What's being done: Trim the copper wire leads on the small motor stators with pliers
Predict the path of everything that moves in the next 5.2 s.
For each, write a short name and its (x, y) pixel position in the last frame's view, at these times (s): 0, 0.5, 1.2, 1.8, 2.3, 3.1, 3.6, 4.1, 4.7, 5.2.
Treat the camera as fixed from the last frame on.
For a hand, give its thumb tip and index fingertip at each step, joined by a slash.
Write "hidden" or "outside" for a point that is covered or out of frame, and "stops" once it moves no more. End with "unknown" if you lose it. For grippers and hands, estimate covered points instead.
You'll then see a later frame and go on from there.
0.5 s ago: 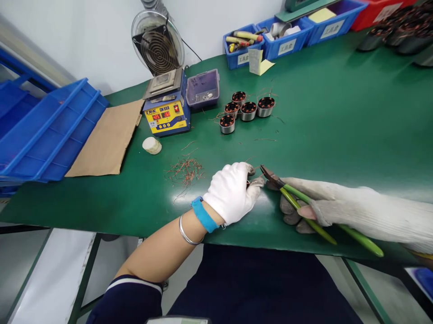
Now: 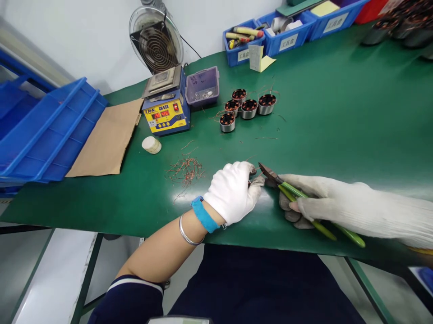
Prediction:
green-handled cutting pliers: (295, 196) (294, 189) (293, 182) (297, 188) (295, 188) (288, 184) (305, 184) (328, 184) stops
small motor stator with copper windings: (250, 180) (249, 183) (248, 184) (248, 184) (248, 184) (249, 185) (243, 188) (241, 186) (238, 184) outside
left hand: (257, 180)/(249, 172) (256, 180)/(249, 171) (259, 179)/(250, 172) (259, 179)/(250, 171) (260, 179)/(250, 172) (259, 180)/(249, 172) (265, 181)/(245, 159) (215, 134)/(208, 134) (181, 129)/(192, 129) (204, 131)/(209, 132)

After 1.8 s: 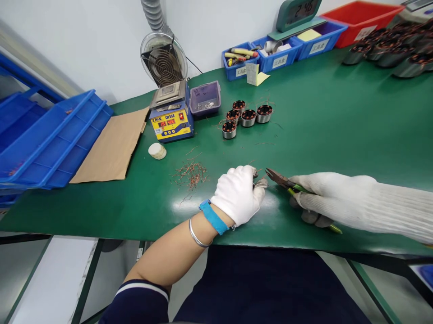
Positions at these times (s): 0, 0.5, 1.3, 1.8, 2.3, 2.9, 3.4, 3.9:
green-handled cutting pliers: (296, 190) (295, 191) (288, 187) (304, 186) (325, 184) stops
small motor stator with copper windings: (253, 184) (253, 184) (254, 184) (250, 186) (248, 185) (245, 183) (424, 86) (424, 86)
left hand: (261, 182)/(251, 175) (262, 182)/(252, 176) (261, 183)/(250, 176) (267, 184)/(247, 163) (221, 140)/(213, 140) (189, 136)/(198, 136) (214, 137)/(214, 138) (210, 146)/(210, 140)
right hand: (294, 192)/(286, 200) (292, 195)/(289, 199) (289, 190)/(294, 192) unknown

